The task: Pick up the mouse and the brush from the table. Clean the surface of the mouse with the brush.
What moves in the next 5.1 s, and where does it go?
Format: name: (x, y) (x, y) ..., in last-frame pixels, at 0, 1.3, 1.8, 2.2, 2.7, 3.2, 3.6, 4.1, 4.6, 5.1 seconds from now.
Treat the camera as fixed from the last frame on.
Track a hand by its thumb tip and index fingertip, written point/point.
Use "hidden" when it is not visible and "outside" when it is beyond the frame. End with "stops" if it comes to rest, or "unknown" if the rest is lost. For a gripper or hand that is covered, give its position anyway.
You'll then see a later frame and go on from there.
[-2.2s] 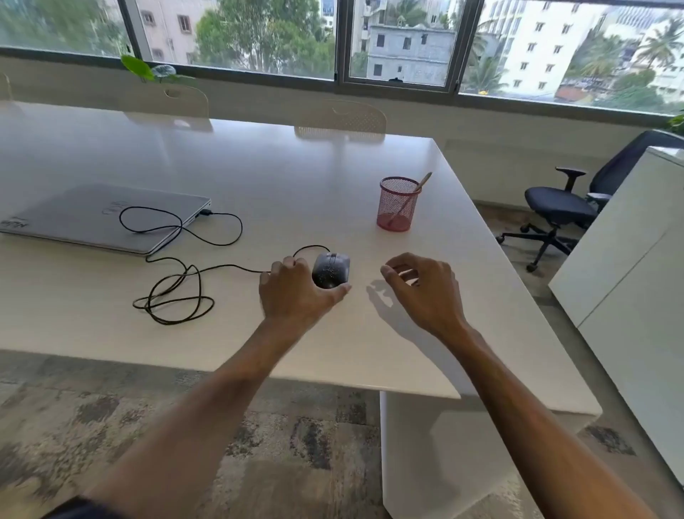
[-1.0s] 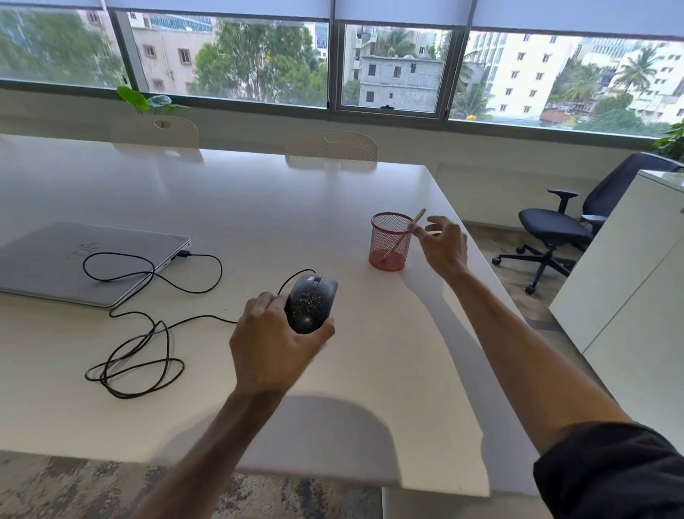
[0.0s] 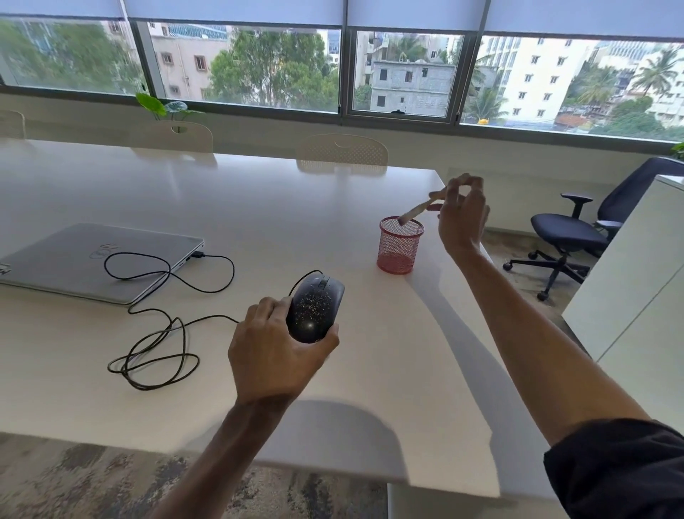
black wired computer mouse: (315, 308) (299, 455) outside outside outside outside outside outside outside outside
small wooden-handled brush: (433, 200) (428, 400) outside outside outside outside outside outside outside outside
left hand: (334, 326)/(295, 310) outside/(269, 441) outside outside outside outside outside outside outside outside
right hand: (456, 181)/(454, 184) (416, 371)/(408, 370) outside outside outside outside outside outside outside outside

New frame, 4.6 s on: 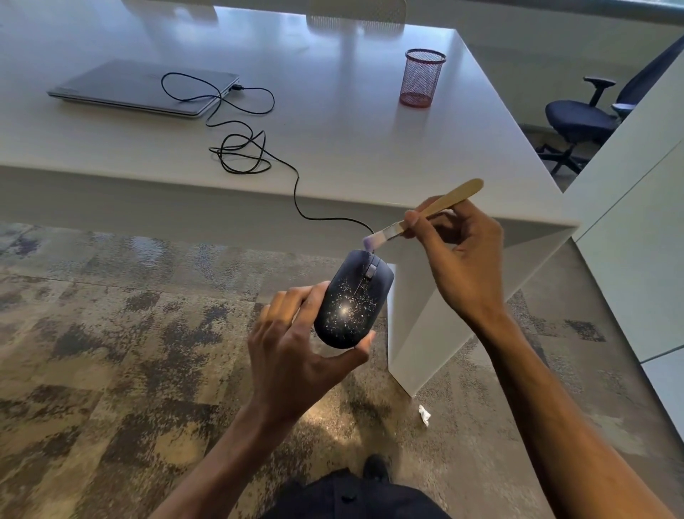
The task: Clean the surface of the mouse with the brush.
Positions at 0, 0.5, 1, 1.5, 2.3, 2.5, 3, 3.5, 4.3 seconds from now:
small wooden-handled brush: (423, 214) (408, 249) (445, 255) (427, 286) (445, 241) (437, 259) (442, 231) (439, 215) (400, 265)
left hand: (368, 332)/(326, 288) (365, 321)/(319, 281) (366, 317)/(323, 280) (367, 314)/(322, 275) (368, 324)/(323, 282) (367, 324)/(320, 282) (369, 330)/(326, 285) (371, 333)/(327, 288) (373, 327)/(328, 282)
right hand: (409, 214)/(412, 210) (403, 248)/(404, 240) (431, 253)/(434, 243) (420, 280)/(420, 273) (438, 239)/(436, 232) (430, 252)/(428, 247) (430, 227)/(429, 223) (423, 214)/(421, 210) (390, 259)/(390, 250)

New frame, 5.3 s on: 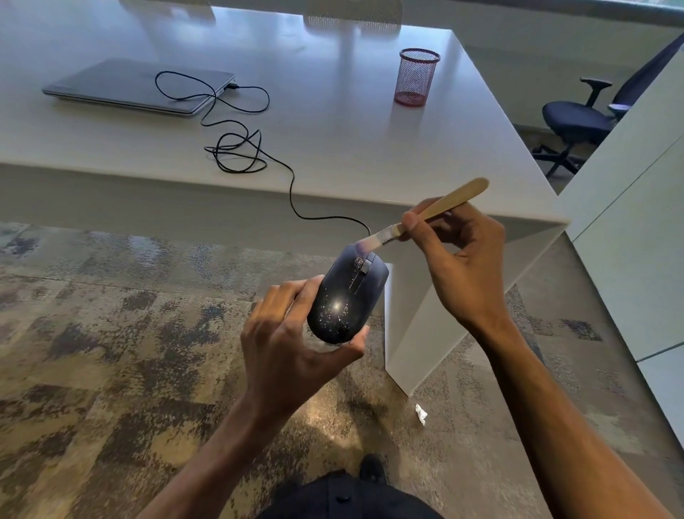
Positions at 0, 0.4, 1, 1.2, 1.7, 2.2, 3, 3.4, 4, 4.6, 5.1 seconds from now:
small wooden-handled brush: (422, 216) (429, 214) (431, 223) (409, 246) (415, 247) (385, 268) (435, 213) (422, 223) (420, 220) (448, 214) (401, 269)
right hand: (406, 215)/(405, 211) (407, 214)/(410, 206) (408, 225)/(412, 218) (397, 238)/(404, 228) (396, 249)/(402, 235) (372, 268)/(372, 252) (423, 207)/(424, 203) (406, 219)/(410, 210) (409, 214)/(408, 209) (431, 209)/(432, 205) (383, 271)/(381, 258)

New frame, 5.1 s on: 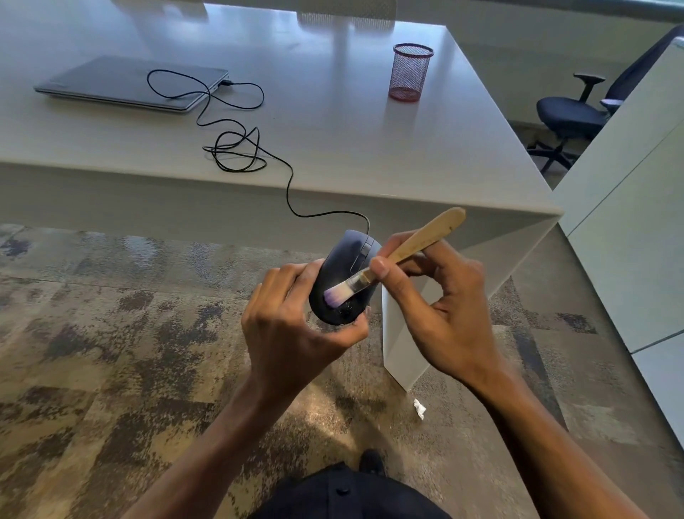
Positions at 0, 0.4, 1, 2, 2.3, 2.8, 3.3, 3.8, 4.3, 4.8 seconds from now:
black wired computer mouse: (345, 277) (345, 269) (352, 265) (350, 270) (348, 271) (348, 275) (352, 276) (359, 273) (366, 273) (366, 269)
small wooden-handled brush: (395, 258) (447, 250) (419, 277) (402, 284) (453, 245) (463, 224) (460, 212) (429, 223) (436, 200) (447, 181)
left hand: (359, 304)/(320, 267) (359, 293)/(320, 260) (358, 289)/(326, 256) (359, 301)/(324, 259) (362, 298)/(324, 258) (364, 305)/(325, 261) (366, 307)/(325, 260) (372, 304)/(330, 257) (380, 300)/(338, 258) (379, 297)/(336, 258)
right hand: (377, 260)/(376, 248) (424, 250)/(430, 238) (405, 277)/(408, 265) (389, 284)/(387, 272) (438, 242)/(442, 231) (450, 217)/(452, 208) (445, 203)/(448, 196) (412, 224)/(416, 207) (425, 190)/(426, 184) (431, 174)/(432, 170)

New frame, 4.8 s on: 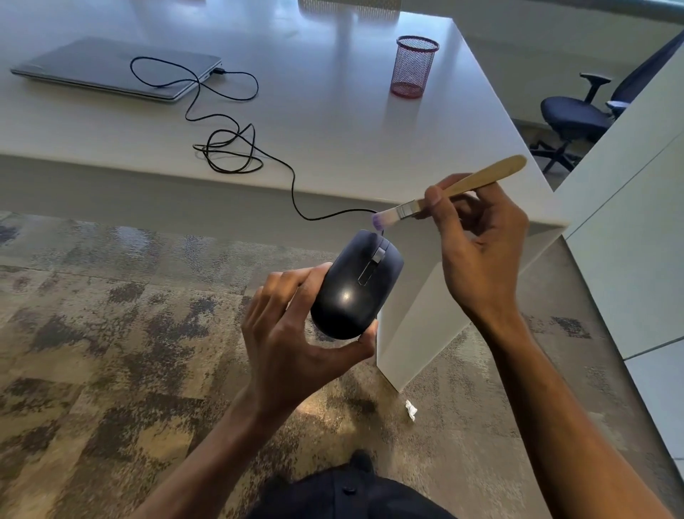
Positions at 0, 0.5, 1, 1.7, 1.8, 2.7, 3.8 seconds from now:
black wired computer mouse: (357, 285) (356, 285) (345, 289) (342, 287) (343, 288) (348, 294) (353, 302)
small wooden-handled brush: (449, 193) (439, 196) (389, 254) (364, 317) (379, 317) (450, 271) (469, 268)
left hand: (371, 316)/(326, 271) (370, 319)/(324, 272) (364, 323)/(319, 275) (348, 323)/(315, 276) (345, 326)/(316, 276) (361, 328)/(319, 276) (367, 340)/(322, 283)
right hand: (432, 184)/(434, 180) (423, 189)/(425, 184) (371, 254)/(372, 243) (353, 321)/(350, 307) (364, 321)/(361, 309) (443, 259)/(440, 253) (453, 259)/(450, 253)

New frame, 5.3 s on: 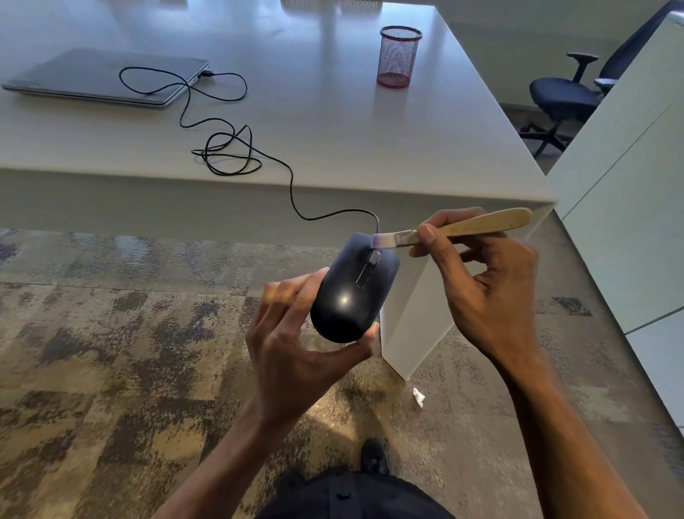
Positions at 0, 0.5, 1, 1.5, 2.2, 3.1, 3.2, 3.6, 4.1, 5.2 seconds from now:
small wooden-handled brush: (451, 230) (450, 231) (462, 222) (432, 234) (433, 230) (428, 236) (425, 239) (421, 250) (409, 258) (438, 244)
left hand: (370, 321)/(325, 268) (368, 321)/(321, 271) (371, 324)/(326, 277) (370, 324)/(325, 280) (371, 327)/(328, 282) (373, 325)/(327, 281) (372, 325)/(326, 282) (370, 322)/(324, 280) stops
right hand: (428, 225)/(423, 223) (428, 224)/(422, 229) (439, 213)/(432, 218) (414, 225)/(405, 236) (407, 228)/(405, 229) (404, 232)/(402, 236) (403, 235)/(400, 239) (394, 246)/(391, 252) (384, 254)/(380, 259) (427, 231)/(417, 235)

